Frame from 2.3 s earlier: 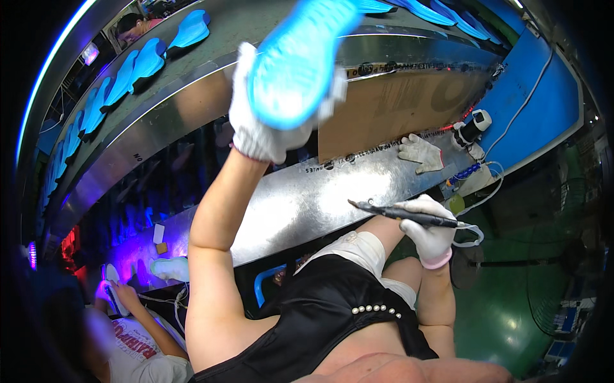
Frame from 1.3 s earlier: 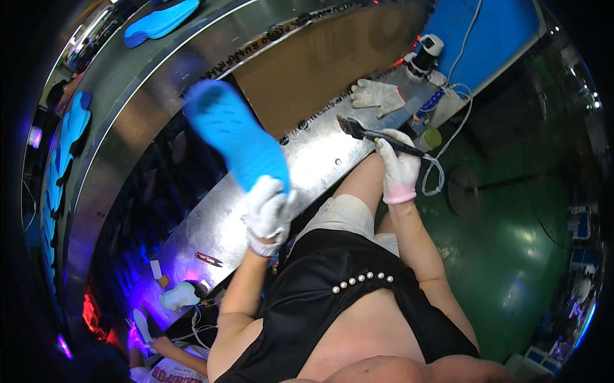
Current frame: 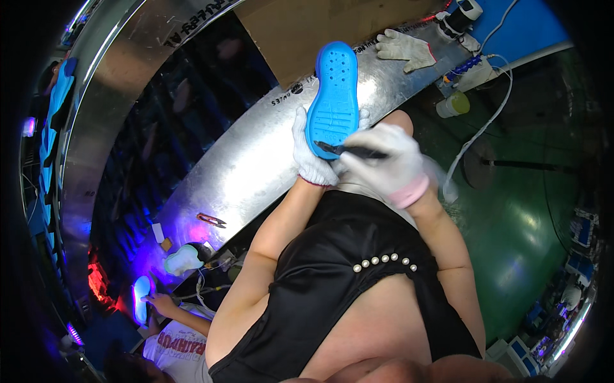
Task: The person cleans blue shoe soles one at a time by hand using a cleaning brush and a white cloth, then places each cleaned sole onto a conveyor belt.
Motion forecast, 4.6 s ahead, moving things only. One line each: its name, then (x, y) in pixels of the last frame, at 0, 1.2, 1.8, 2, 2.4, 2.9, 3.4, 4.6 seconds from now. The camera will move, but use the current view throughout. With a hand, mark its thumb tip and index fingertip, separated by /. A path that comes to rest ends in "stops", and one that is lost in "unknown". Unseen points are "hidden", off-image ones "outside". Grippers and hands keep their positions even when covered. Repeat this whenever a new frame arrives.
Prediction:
blue shoe sole: (334, 101) (360, 108) (357, 115) (354, 108) (360, 99) (349, 102) (345, 87) hidden
black brush with hose: (357, 151) (339, 165) (361, 180) (369, 165) (366, 167) (379, 165) (397, 121) (401, 120)
left hand: (296, 111)/(343, 99) (295, 84)/(353, 90) (319, 80)/(343, 91) (303, 89)/(322, 82) (307, 61)/(340, 71) (300, 74)/(328, 83) (277, 84)/(351, 77) (85, 54)/(74, 45)
right hand: (354, 145)/(356, 134) (356, 178)/(345, 167) (374, 185)/(359, 172) (378, 180)/(365, 164) (367, 180)/(355, 165) (386, 172)/(370, 160) (386, 135)/(391, 122) (403, 126)/(402, 111)

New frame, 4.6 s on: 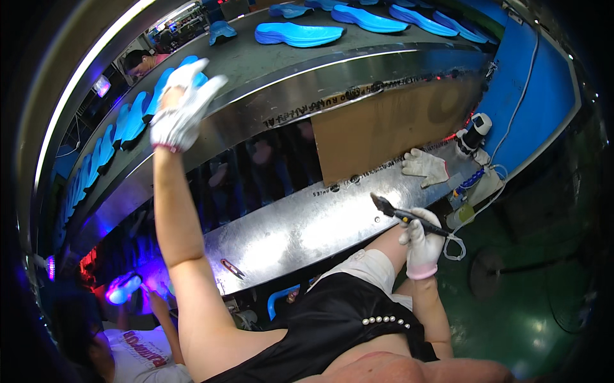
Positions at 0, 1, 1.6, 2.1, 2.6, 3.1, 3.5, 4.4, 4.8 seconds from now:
blue shoe sole: (189, 71) (340, 214) (350, 201) (360, 193) (353, 195) (376, 220) (370, 223) (354, 210) (347, 202)
black brush with hose: (408, 216) (427, 213) (371, 240) (353, 251) (367, 240) (364, 250) (355, 264) (372, 249) (378, 246)
left hand: (212, 82)/(203, 66) (306, 211)/(331, 215) (323, 206)/(355, 201) (322, 211)/(371, 206) (315, 189)/(363, 186) (350, 183)/(372, 199) (351, 196)/(365, 193) (331, 201)/(347, 185) (325, 161)/(348, 190)
right hand: (408, 220)/(410, 211) (433, 212)/(429, 207) (360, 232)/(364, 223) (358, 236)/(357, 234) (358, 247)/(364, 236) (360, 266)/(350, 255) (368, 272)/(355, 261) (375, 263)/(366, 253) (389, 254)/(382, 243)

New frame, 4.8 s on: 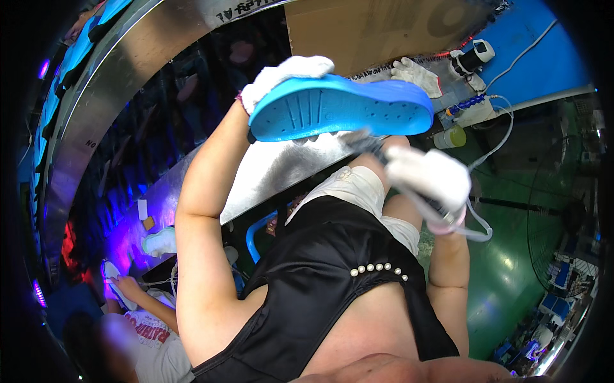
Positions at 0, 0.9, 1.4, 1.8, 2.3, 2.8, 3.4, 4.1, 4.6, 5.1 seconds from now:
blue shoe sole: (341, 109) (358, 93) (337, 95) (303, 65) outside stops
blue shoe sole: hidden outside outside outside outside hidden hidden (322, 117) (332, 102) (346, 104)
black brush with hose: (389, 165) (395, 137) (359, 172) (419, 129) (419, 133) (407, 133) (431, 141) (414, 135) (365, 165) (361, 153)
left hand: (318, 57)/(342, 95) (304, 73)/(370, 77) (282, 80)/(354, 82) (229, 54)/(340, 50) outside unknown
right hand: (400, 175)/(396, 162) (387, 142)/(394, 133) (357, 181)/(359, 171) (440, 136)/(432, 123) (429, 139)/(424, 125) (412, 136)/(413, 126) (433, 143)/(434, 134) (428, 133)/(420, 128) (348, 148)/(354, 139) (355, 157)/(359, 147)

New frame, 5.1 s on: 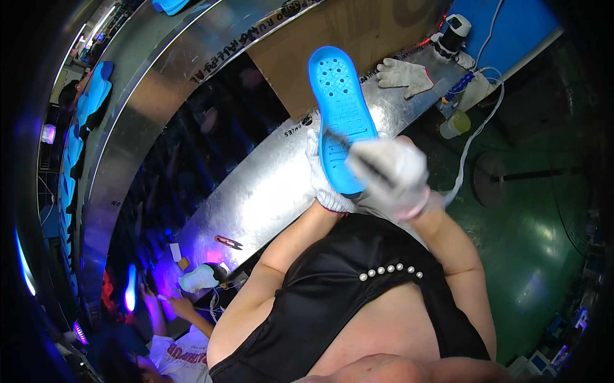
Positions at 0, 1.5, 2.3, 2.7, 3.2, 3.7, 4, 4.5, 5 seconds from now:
blue shoe sole: (342, 117) (353, 139) (322, 135) (229, 107) (99, 91) (99, 91) (99, 91) hidden hidden
blue shoe sole: (96, 89) (96, 89) (96, 89) (96, 89) (80, 116) (317, 159) (316, 143) (326, 132) (332, 125)
black brush with hose: (362, 159) (378, 184) (390, 181) (397, 168) (412, 130) (420, 132) (398, 142) (360, 168) (328, 207)
left hand: (321, 131)/(355, 121) (323, 147)/(337, 112) (276, 108)/(320, 120) (124, 30)/(111, 2) (111, 117)/(107, 104) (313, 190)/(307, 178) (287, 150)/(331, 148) (295, 147)/(331, 131) (296, 147)/(340, 131)
right hand: (358, 164)/(359, 154) (380, 196)/(367, 183) (392, 185)/(385, 169) (385, 183)/(393, 164) (413, 133)/(414, 123) (429, 130)/(424, 125) (409, 136)/(401, 135) (345, 166)/(350, 157) (334, 197)/(331, 190)

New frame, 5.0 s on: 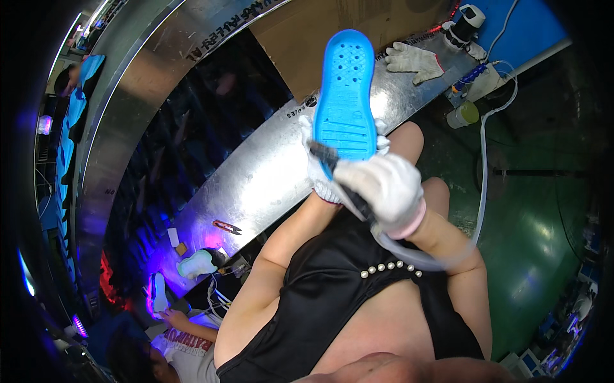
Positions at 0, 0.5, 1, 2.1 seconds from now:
blue shoe sole: (345, 101) (358, 112) (364, 139) (317, 122)
black brush with hose: (343, 182) (367, 158) (356, 183) (398, 190)
left hand: (307, 121)/(354, 107) (299, 92)/(358, 95) (338, 95)/(360, 107) (274, 76)/(325, 100)
right hand: (350, 173)/(348, 164) (366, 174)/(364, 163) (374, 204)/(358, 194) (404, 185)/(400, 176)

